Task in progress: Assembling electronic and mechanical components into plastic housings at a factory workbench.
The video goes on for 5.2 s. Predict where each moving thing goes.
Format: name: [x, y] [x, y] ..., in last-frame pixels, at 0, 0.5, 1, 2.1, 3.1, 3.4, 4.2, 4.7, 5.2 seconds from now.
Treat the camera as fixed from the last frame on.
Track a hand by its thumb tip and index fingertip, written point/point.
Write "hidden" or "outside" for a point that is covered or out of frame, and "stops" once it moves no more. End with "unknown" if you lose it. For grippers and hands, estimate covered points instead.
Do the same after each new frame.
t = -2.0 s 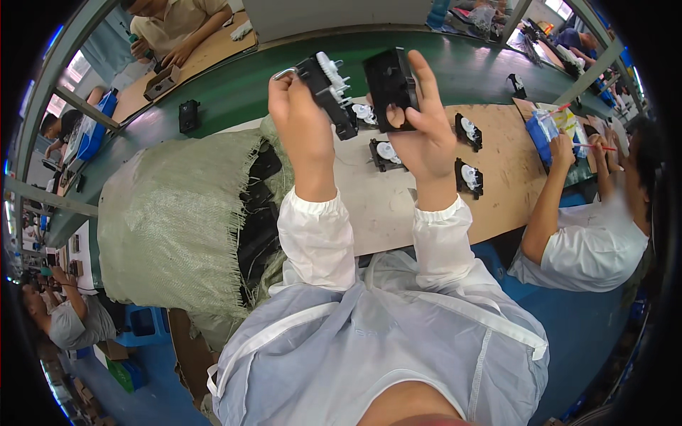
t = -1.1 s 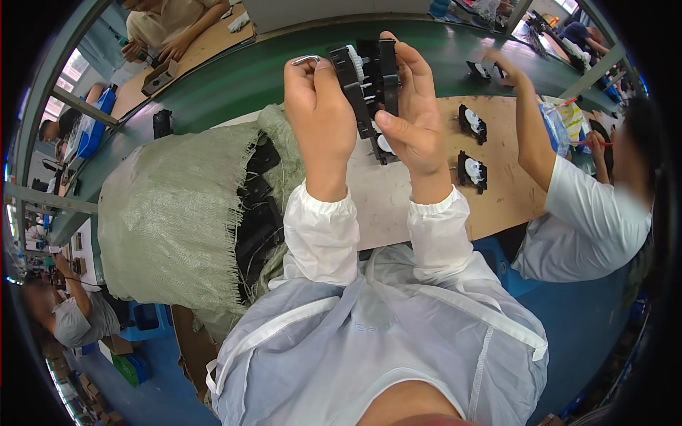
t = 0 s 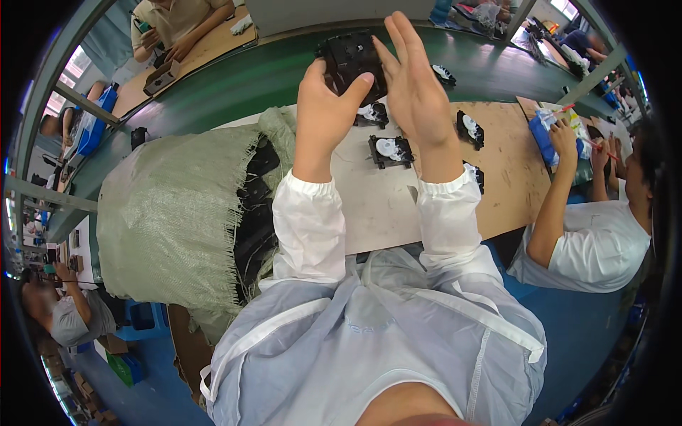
black gearbox base with white gears: [343, 66] [341, 67] [305, 58] hidden [194, 86] stops
black plastic cover: [355, 64] [344, 63] [308, 54] hidden [144, 108] stops
black gearbox base with white gears: [443, 76] [443, 76] [443, 76] [443, 76] [348, 40] [388, 83] [401, 90] [408, 93] [402, 97]
black plastic cover: hidden hidden hidden [332, 133] [447, 129] [409, 87] [386, 92] [386, 95] [382, 99]
left hand: [362, 82]/[348, 65] [354, 77]/[336, 52] [322, 77]/[301, 60] [292, 76]/[284, 73] [271, 10]/[276, 15] [276, 32]/[302, 44] [307, 36]/[329, 56] [311, 48]/[330, 72] [314, 58]/[334, 78]
right hand: [422, 49]/[394, 19] [372, 28]/[357, 26] [330, 24]/[312, 31] [320, 149]/[320, 146] [416, 95]/[393, 76] [406, 55]/[390, 24] [384, 60]/[368, 17] [379, 56]/[357, 31] [369, 66]/[348, 40]

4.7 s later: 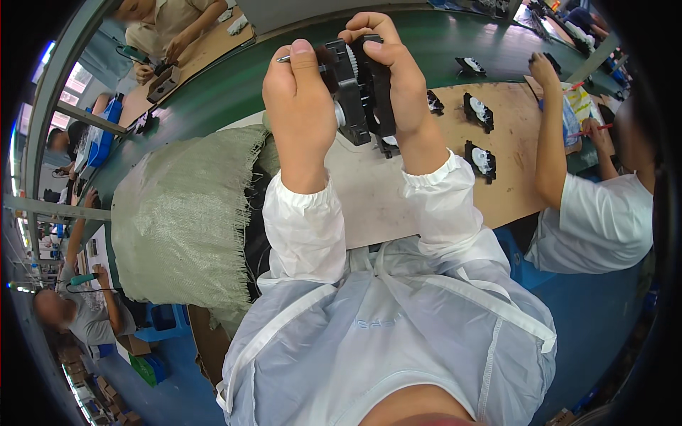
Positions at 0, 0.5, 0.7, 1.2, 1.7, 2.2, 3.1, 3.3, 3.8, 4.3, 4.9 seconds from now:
black gearbox base with white gears: [347, 92] [332, 101] [312, 109] [265, 85] [257, 51] [278, 12] [393, 38] [355, 37] stops
black plastic cover: [376, 85] [372, 90] [369, 93] [353, 77] [327, 69] [298, 19] [390, 34] [354, 34] stops
black gearbox base with white gears: [470, 66] [470, 66] [470, 66] [470, 66] [470, 66] [470, 66] [360, 72] [355, 68] [324, 59] [288, 70] [137, 160]
left hand: [298, 44]/[322, 65] [303, 54]/[328, 71] [308, 55]/[328, 72] [363, 96]/[340, 70] [350, 95]/[334, 68] [329, 51]/[315, 41] [345, 86]/[341, 83] [339, 82]/[336, 83] [304, 62]/[306, 64] [149, 9]/[157, 14] [107, 94]/[105, 83]
right hand: [370, 44]/[346, 20] [360, 55]/[338, 31] [361, 58]/[334, 36] [381, 43]/[361, 30] [373, 40]/[357, 40] [343, 15]/[328, 15] [419, 39]/[423, 39] [394, 53]/[393, 55] [371, 66]/[370, 69] [287, 201]/[287, 181] [290, 169]/[296, 164]

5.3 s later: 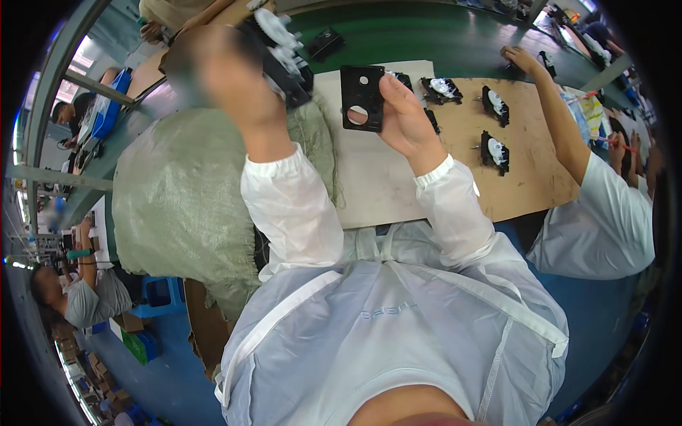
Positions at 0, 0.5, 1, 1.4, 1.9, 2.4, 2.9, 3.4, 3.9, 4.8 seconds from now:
black gearbox base with white gears: [275, 55] [351, 64] [363, 69] [365, 70] [365, 75] [364, 79] [360, 83] [361, 85] [359, 84] [347, 31]
black plastic cover: [362, 98] [389, 67] [387, 68] [386, 70] [384, 74] [381, 77] [376, 81] [376, 82] [373, 82] [352, 27]
left hand: [224, 38]/[241, 30] [318, 26]/[328, 34] [334, 29]/[340, 40] [338, 33]/[344, 43] [341, 40]/[345, 51] [340, 45]/[344, 53] [337, 52]/[338, 61] [334, 53]/[337, 62] [336, 54]/[339, 59] [353, 38]/[336, 21]
right hand: [380, 80]/[363, 74] [412, 39]/[393, 33] [407, 36]/[386, 30] [401, 39]/[386, 37] [399, 44]/[388, 43] [393, 47]/[384, 49] [385, 51]/[376, 54] [380, 50]/[371, 54] [378, 52]/[370, 54] outside/[352, 0]

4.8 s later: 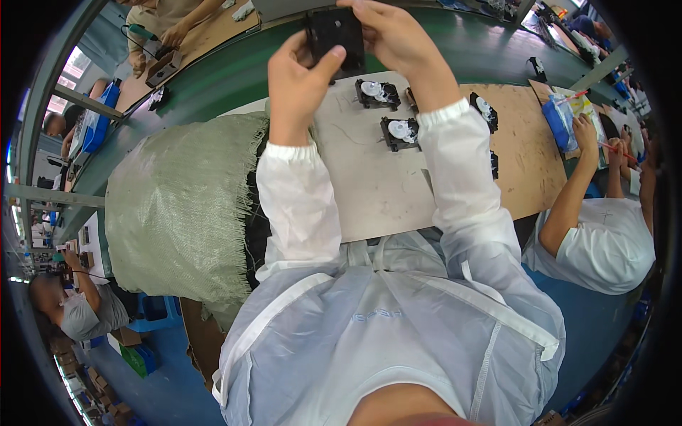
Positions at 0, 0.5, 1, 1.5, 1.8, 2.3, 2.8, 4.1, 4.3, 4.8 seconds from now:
black gearbox base with white gears: [331, 44] [342, 37] hidden hidden hidden hidden [203, 75] stops
black plastic cover: [337, 39] [343, 33] hidden hidden hidden hidden [201, 73] stops
black gearbox base with white gears: [479, 66] [479, 66] [315, 41] [302, 82] [266, 118] [223, 169] [200, 172] [237, 78] [242, 77] [254, 84]
black plastic cover: hidden hidden hidden hidden hidden hidden [284, 200] [297, 57] [301, 57] [306, 63]
left hand: [337, 54]/[320, 34] [313, 70]/[284, 61] [306, 63]/[289, 32] [299, 67]/[268, 10] [235, 146]/[194, 75] [203, 182]/[185, 146] [171, 184]/[173, 145] [300, 89]/[283, 79] [304, 88]/[284, 79] [306, 89]/[285, 84]
right hand: [347, 5]/[337, 11] [337, 16]/[338, 18] [334, 53]/[328, 29] [328, 89]/[314, 77] [270, 127]/[232, 93] [238, 194]/[227, 143] [304, 186]/[291, 176] [337, 58]/[318, 48] [339, 58]/[319, 47] [340, 59]/[318, 53]

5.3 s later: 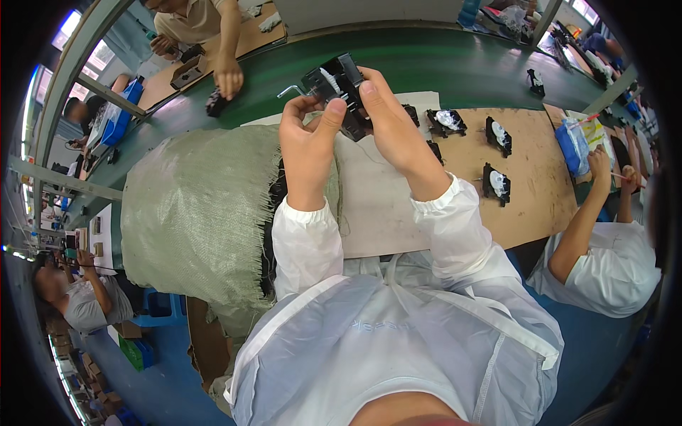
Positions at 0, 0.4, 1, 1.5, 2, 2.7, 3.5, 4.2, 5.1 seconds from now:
black gearbox base with white gears: [334, 102] [335, 89] [337, 45] [363, 58] [343, 64] [310, 75] [310, 75] [310, 75] hidden
black plastic cover: [350, 88] [344, 81] [340, 40] [364, 54] [343, 60] [310, 71] [310, 71] [310, 71] hidden
black gearbox base with white gears: [491, 111] [491, 111] [491, 111] [289, 95] [288, 101] [285, 162] [303, 100] [364, 111] [374, 117]
black plastic cover: hidden hidden hidden hidden [280, 199] [342, 166] [383, 122] [398, 104] [400, 112]
black plastic cover: hidden hidden hidden hidden hidden [323, 190] [336, 180] stops
left hand: [340, 105]/[317, 100] [353, 102]/[335, 97] [313, 56]/[311, 58] [268, 115]/[262, 116] [211, 46]/[214, 46] [196, 51]/[216, 29] [276, 75]/[292, 56] [359, 80]/[339, 59] [381, 90]/[366, 71]
right hand: [367, 83]/[347, 75] [359, 90]/[349, 70] [348, 17]/[339, 25] [359, 38]/[356, 40] [297, 208]/[302, 201] [347, 163]/[344, 156] [395, 128]/[389, 104] [404, 66]/[384, 77] [402, 72]/[386, 96]

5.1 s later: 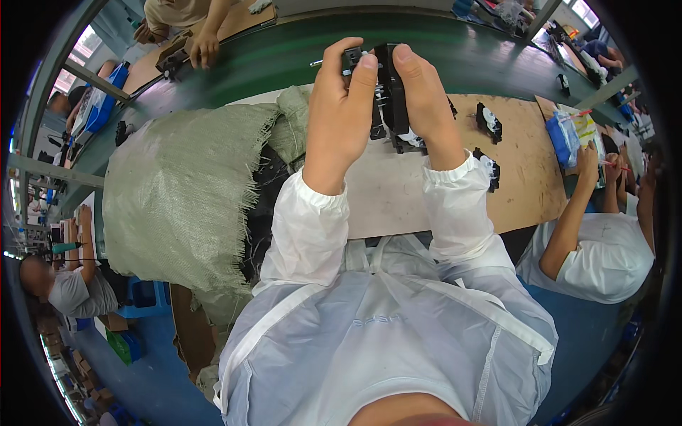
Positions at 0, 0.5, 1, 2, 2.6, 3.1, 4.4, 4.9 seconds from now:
black gearbox base with white gears: [367, 92] [370, 92] [372, 96] [359, 80] [258, 130] [247, 126] [306, 35] [270, 70]
black plastic cover: [393, 88] [395, 95] [393, 99] [375, 95] [260, 125] [259, 123] [307, 31] [271, 66]
black gearbox base with white gears: [498, 77] [498, 77] [498, 77] [498, 77] [275, 77] [307, 77] [328, 104] [328, 104]
black plastic cover: [322, 159] [322, 159] [322, 159] [322, 159] [322, 159] [322, 159] [322, 159] [315, 171]
left hand: [376, 63]/[360, 46] [377, 68]/[366, 54] [375, 66]/[366, 56] [371, 76]/[350, 60] [260, 141]/[224, 125] [261, 144]/[226, 118] [307, 36]/[291, 35] [275, 56]/[256, 56]
right hand: [399, 48]/[379, 73] [392, 54]/[388, 83] [391, 55]/[375, 80] [370, 56]/[359, 75] [277, 84]/[270, 52] [303, 91]/[287, 61] [316, 18]/[304, 25] [334, 162]/[324, 148]

